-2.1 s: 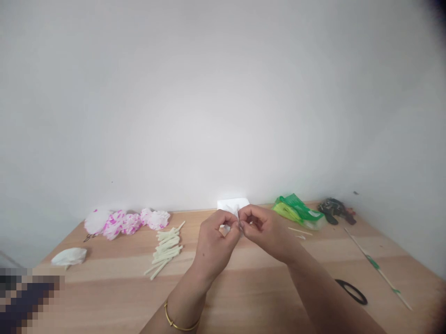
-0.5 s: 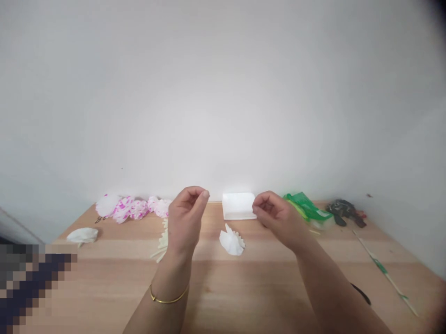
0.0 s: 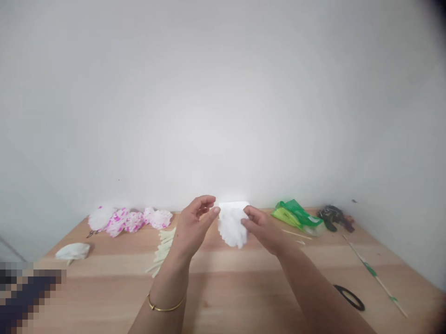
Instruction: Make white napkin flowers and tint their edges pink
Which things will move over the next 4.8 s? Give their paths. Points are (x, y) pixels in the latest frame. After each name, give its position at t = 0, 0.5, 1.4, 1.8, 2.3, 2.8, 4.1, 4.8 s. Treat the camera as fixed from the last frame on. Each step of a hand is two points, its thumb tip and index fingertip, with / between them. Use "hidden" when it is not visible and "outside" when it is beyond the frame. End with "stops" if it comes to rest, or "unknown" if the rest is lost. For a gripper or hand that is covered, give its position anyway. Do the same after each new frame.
white pleated napkin flower: (233, 229) (252, 215) (246, 218) (244, 211) (245, 211) (251, 211) (247, 204) (247, 207)
left hand: (219, 208)/(216, 202) (240, 216)/(243, 209) (234, 223)/(237, 224) (239, 215)/(237, 217) (236, 218)/(235, 222) (238, 216)/(235, 222) (237, 217)/(238, 218) (242, 224)/(246, 227)
right hand: (241, 220)/(242, 225) (251, 211)/(256, 211) (244, 215)/(244, 197) (246, 212)/(248, 199) (241, 219)/(245, 217) (248, 211)/(251, 222) (241, 224)/(239, 222) (249, 225)/(249, 229)

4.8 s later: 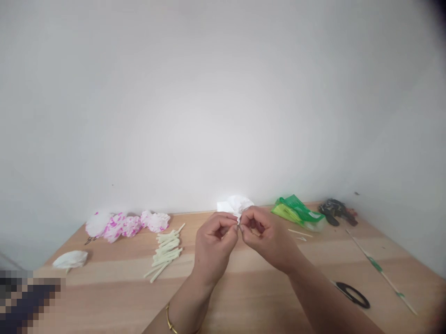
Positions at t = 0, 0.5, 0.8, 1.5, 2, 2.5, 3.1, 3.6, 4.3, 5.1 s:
white pleated napkin flower: (239, 210) (239, 209) (239, 211) (239, 214) (237, 212) (237, 210) (237, 214) (236, 216) (241, 218) (238, 219)
left hand: (237, 226)/(241, 229) (237, 226)/(241, 230) (237, 225)/(238, 231) (237, 223)/(238, 229) (231, 222)/(233, 227) (227, 215)/(227, 221) (235, 219)/(238, 229) (232, 217)/(233, 226) (240, 221)/(244, 234) (227, 217)/(230, 231)
right hand: (244, 227)/(245, 231) (246, 227)/(243, 229) (246, 229)/(244, 231) (247, 228)/(247, 230) (245, 221)/(249, 227) (244, 215)/(244, 218) (243, 211)/(243, 213) (244, 214)/(244, 211) (248, 209)/(249, 212) (263, 205)/(258, 205)

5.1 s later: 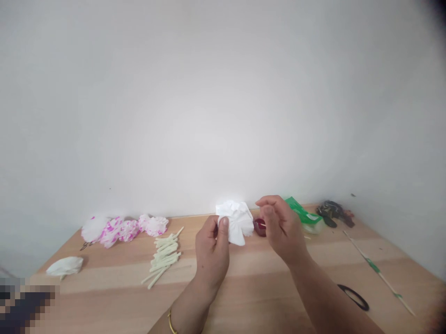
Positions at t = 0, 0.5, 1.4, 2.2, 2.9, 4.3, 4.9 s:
left hand: (225, 219)/(228, 234) (233, 227)/(237, 237) (240, 234)/(248, 227) (236, 230)/(242, 242) (235, 230)/(240, 241) (230, 226)/(237, 236) (233, 222)/(235, 235)
right hand: (260, 207)/(256, 207) (245, 211)/(247, 217) (246, 225)/(245, 229) (247, 231)/(246, 234) (246, 232)/(244, 233) (249, 229)/(252, 232) (249, 219)/(253, 224)

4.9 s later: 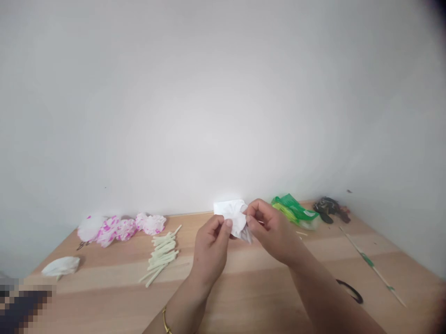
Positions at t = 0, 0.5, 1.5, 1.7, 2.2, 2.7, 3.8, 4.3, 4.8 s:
white pleated napkin flower: (237, 221) (232, 213) (235, 216) (233, 215) (230, 215) (233, 223) (229, 209) (228, 212) (230, 215)
left hand: (231, 221)/(233, 234) (223, 217)/(227, 222) (227, 217)/(230, 220) (237, 223)/(234, 215) (235, 221)/(224, 214) (227, 225)/(230, 227) (229, 224)/(233, 222) (227, 226)/(232, 230) (229, 226)/(231, 231)
right hand: (247, 217)/(250, 222) (245, 218)/(246, 223) (246, 209)/(244, 207) (244, 211)/(242, 207) (240, 219)/(236, 208) (242, 214)/(243, 217) (238, 223)/(233, 226) (236, 227)/(236, 231) (242, 222)/(245, 227)

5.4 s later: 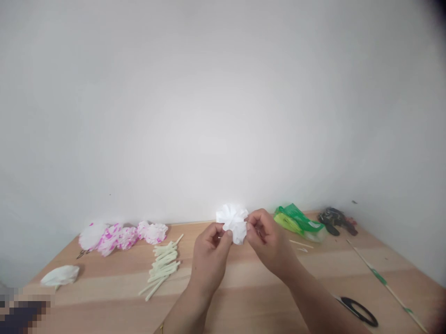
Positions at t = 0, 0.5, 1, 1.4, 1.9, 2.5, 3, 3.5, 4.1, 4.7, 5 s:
left hand: (233, 230)/(235, 237) (230, 227)/(230, 235) (239, 232)/(239, 228) (238, 230)/(238, 230) (236, 227)/(238, 231) (221, 222)/(225, 236) (231, 225)/(229, 229) (228, 231)/(220, 220) (236, 234)/(238, 237) (232, 238)/(234, 241) (235, 239)/(239, 242)
right hand: (247, 226)/(250, 230) (245, 224)/(246, 229) (240, 226)/(240, 221) (245, 221)/(244, 221) (246, 221)/(244, 223) (231, 239)/(238, 226) (245, 224)/(244, 220) (244, 233)/(243, 237) (240, 235)/(238, 237) (242, 238)/(240, 243) (246, 241)/(248, 246)

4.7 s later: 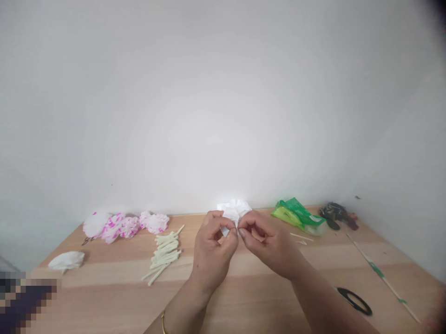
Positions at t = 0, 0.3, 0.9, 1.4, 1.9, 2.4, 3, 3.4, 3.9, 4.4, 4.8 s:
left hand: (233, 230)/(236, 232) (236, 230)/(240, 234) (236, 233)/(243, 238) (240, 234)/(246, 239) (238, 234)/(245, 240) (238, 232)/(246, 239) (237, 233)/(246, 237) (238, 234)/(249, 237) (239, 234)/(248, 239) stops
right hand: (244, 230)/(242, 234) (248, 232)/(250, 237) (248, 234)/(249, 238) (250, 237)/(252, 238) stops

